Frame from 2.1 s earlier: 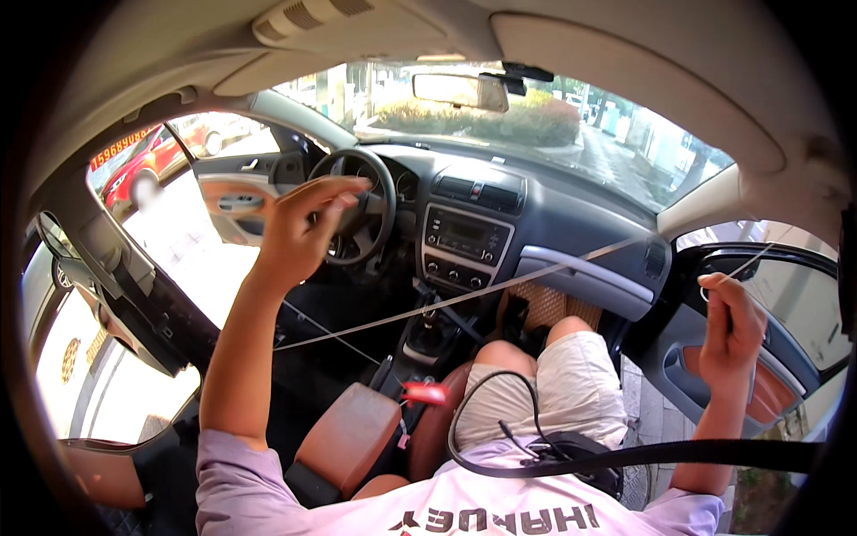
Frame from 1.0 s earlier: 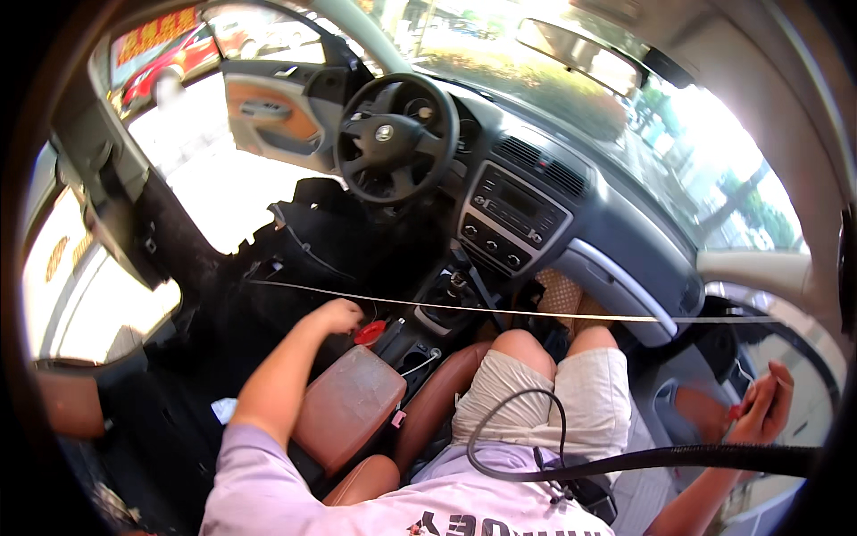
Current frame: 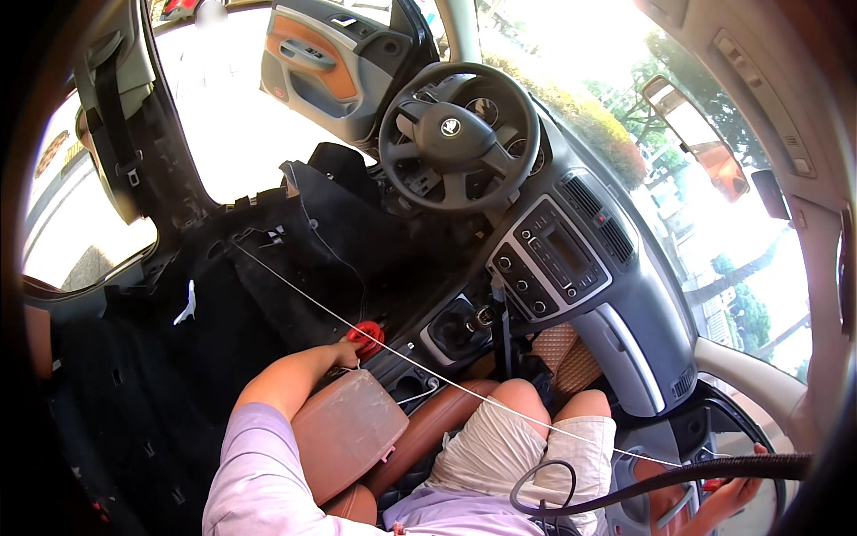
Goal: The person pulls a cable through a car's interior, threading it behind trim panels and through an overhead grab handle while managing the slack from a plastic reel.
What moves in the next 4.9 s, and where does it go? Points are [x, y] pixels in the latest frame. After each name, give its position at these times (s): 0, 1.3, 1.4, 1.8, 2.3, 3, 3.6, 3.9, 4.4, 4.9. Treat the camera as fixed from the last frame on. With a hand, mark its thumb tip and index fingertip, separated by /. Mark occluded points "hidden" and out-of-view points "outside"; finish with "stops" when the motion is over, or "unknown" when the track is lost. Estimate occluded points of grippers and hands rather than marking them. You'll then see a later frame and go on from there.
red plastic reel: [366, 339] [589, 446] [600, 447] [622, 460] [542, 484] [533, 481] stops
thin white cord: [348, 268] [524, 386] [527, 383] [544, 396] [527, 412] [509, 398] [449, 387] [447, 375] [458, 383] [459, 371]
small red lighter: [714, 484] [651, 504] hidden hidden hidden [657, 508] [556, 498] [585, 491] [538, 434] [507, 445]
left hand: [361, 359]/[365, 345] [591, 432]/[570, 424] [604, 438]/[583, 427] [615, 453]/[604, 433] [570, 464]/[563, 462] [513, 432]/[509, 437] [476, 440]/[476, 440] [482, 442]/[481, 441] [491, 439]/[491, 435] [491, 424]/[491, 420]
right hand: [753, 463]/[761, 447] [684, 473]/[677, 465] [669, 472]/[662, 463] [646, 462]/[643, 454] [657, 459]/[650, 451] [698, 489]/[706, 474] [566, 484]/[562, 472] [579, 489]/[591, 471] [538, 426]/[531, 423] [503, 451]/[502, 440]

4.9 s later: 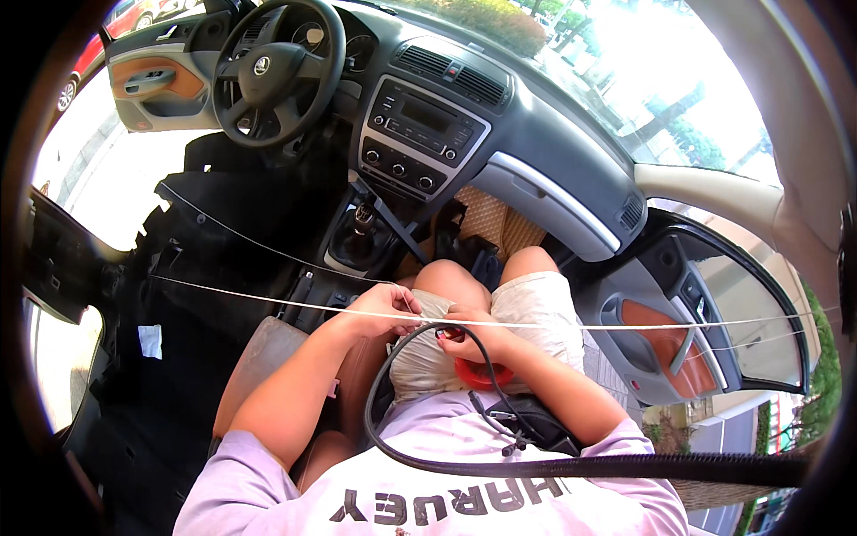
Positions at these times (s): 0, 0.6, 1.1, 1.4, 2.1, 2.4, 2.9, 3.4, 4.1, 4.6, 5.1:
thin white cord: [362, 279] [361, 279] [361, 275] [346, 270] [325, 229] [349, 250] [365, 258] [305, 231] [312, 237] [360, 268] [371, 283]
small red lighter: [446, 335] [443, 336] [442, 319] [437, 316] [427, 309] [423, 313] [465, 280] [393, 278] [377, 237] stops
left hand: [418, 318]/[418, 314] [418, 317]/[416, 312] [412, 305]/[410, 298] [402, 291]/[401, 287] [336, 227]/[333, 222] [363, 250]/[361, 245] [374, 261]/[373, 256] [312, 228]/[311, 226] [319, 234]/[317, 233] [419, 303]/[422, 295] [416, 316]/[424, 306]
right hand: [443, 343]/[441, 332] [445, 348]/[442, 333] [444, 329]/[436, 313] [465, 336]/[465, 326] [408, 323]/[413, 316] [408, 322]/[411, 319] [460, 288]/[457, 281] [403, 267]/[403, 270] [379, 258]/[381, 259] [400, 260]/[384, 262] [508, 278]/[499, 263]

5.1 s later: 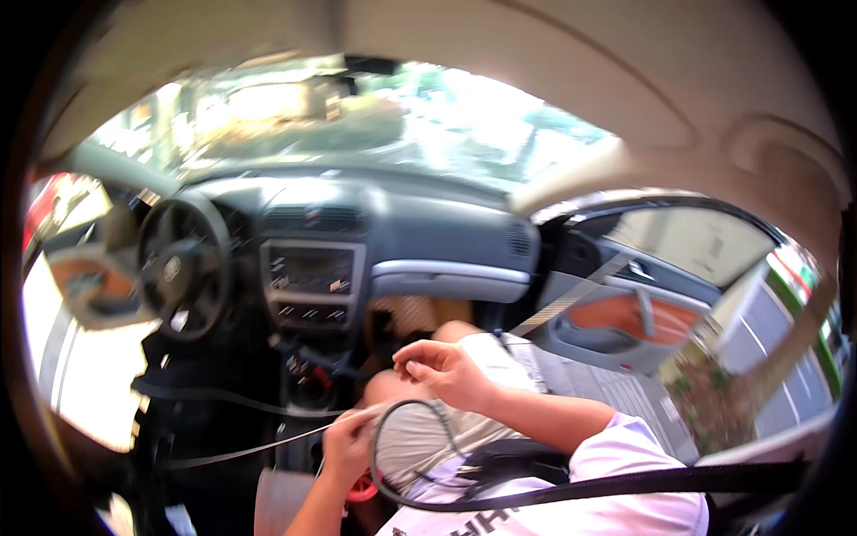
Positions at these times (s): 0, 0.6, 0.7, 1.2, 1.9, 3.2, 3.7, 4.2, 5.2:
thin white cord: [328, 414] [320, 429] [311, 424] [361, 360] [444, 324] [451, 297] [472, 285] [493, 284] [478, 287]
left hand: [374, 425]/[377, 415] [349, 410]/[354, 404] [349, 410]/[356, 402] [427, 366]/[440, 349] [503, 319]/[510, 307] [501, 295]/[501, 275] [501, 292]/[502, 283] [489, 292]/[489, 289] [474, 294]/[471, 291]
right hand: [415, 369]/[402, 361] [736, 246]/[718, 228] [734, 274]/[716, 260] [537, 331]/[530, 326] [500, 310]/[488, 292] [508, 259]/[492, 261] [497, 260]/[481, 258] [521, 292]/[508, 273] [504, 285]/[487, 288]

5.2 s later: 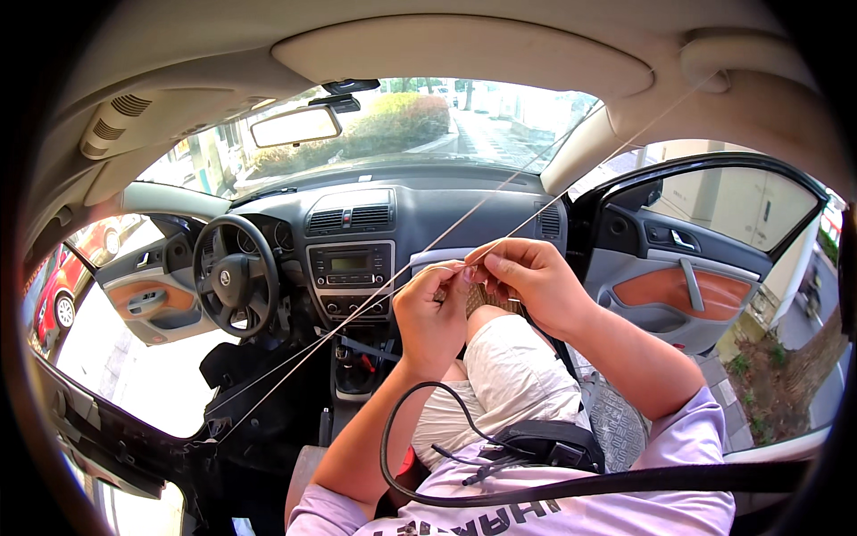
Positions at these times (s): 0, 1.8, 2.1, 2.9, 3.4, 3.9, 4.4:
thin white cord: [465, 265] [465, 274] [471, 279] [466, 301] [499, 303] [496, 314] [457, 350]
left hand: [466, 272]/[463, 270] [459, 278]/[460, 277] [466, 283]/[462, 278] [460, 303]/[470, 291] [438, 323]/[445, 325] [396, 355]/[403, 358] [394, 369]/[402, 369]
right hand: [484, 260]/[471, 265] [470, 276]/[469, 273] [480, 286]/[476, 284] [491, 321]/[479, 323] [611, 280]/[599, 273] [653, 252]/[659, 244] [554, 322]/[541, 313]

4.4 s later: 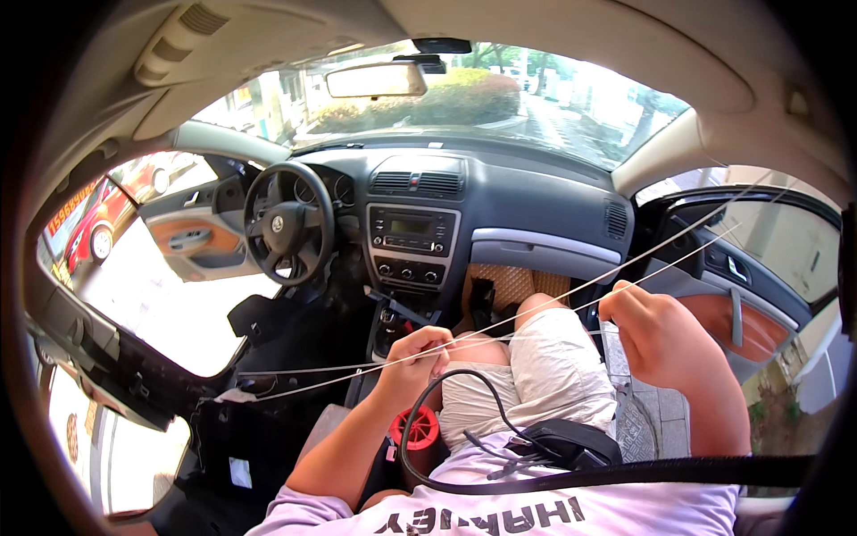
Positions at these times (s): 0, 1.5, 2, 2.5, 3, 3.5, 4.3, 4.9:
thin white cord: [516, 335] [533, 264] [523, 261] [574, 277] [569, 274] [569, 269] [558, 246] [593, 217]
left hand: [444, 344]/[452, 345] [456, 284]/[464, 284] [389, 243]/[388, 241] [434, 261]/[447, 259] [526, 283]/[481, 284] [521, 264]/[488, 283] [495, 260]/[460, 274] [466, 235]/[434, 256]

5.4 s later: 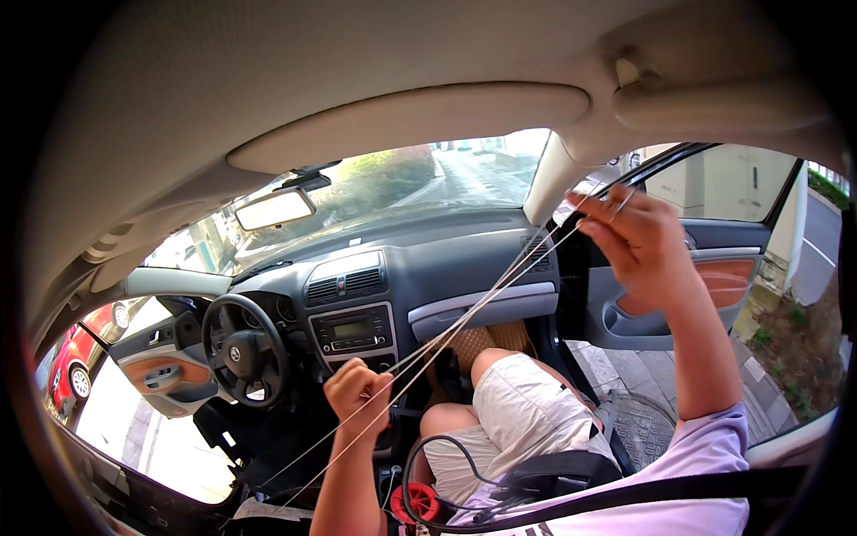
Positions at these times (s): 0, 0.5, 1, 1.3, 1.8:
thin white cord: [469, 315] [531, 333] [510, 350] [513, 339] [497, 318]
left hand: [392, 370]/[374, 390] [492, 365]/[485, 395] [461, 380]/[451, 409] [473, 453]/[446, 480] [485, 372]/[475, 398]
right hand: [589, 231]/[586, 211] [610, 271]/[601, 314] [569, 295]/[575, 303] [538, 352]/[572, 317] [503, 316]/[517, 292]

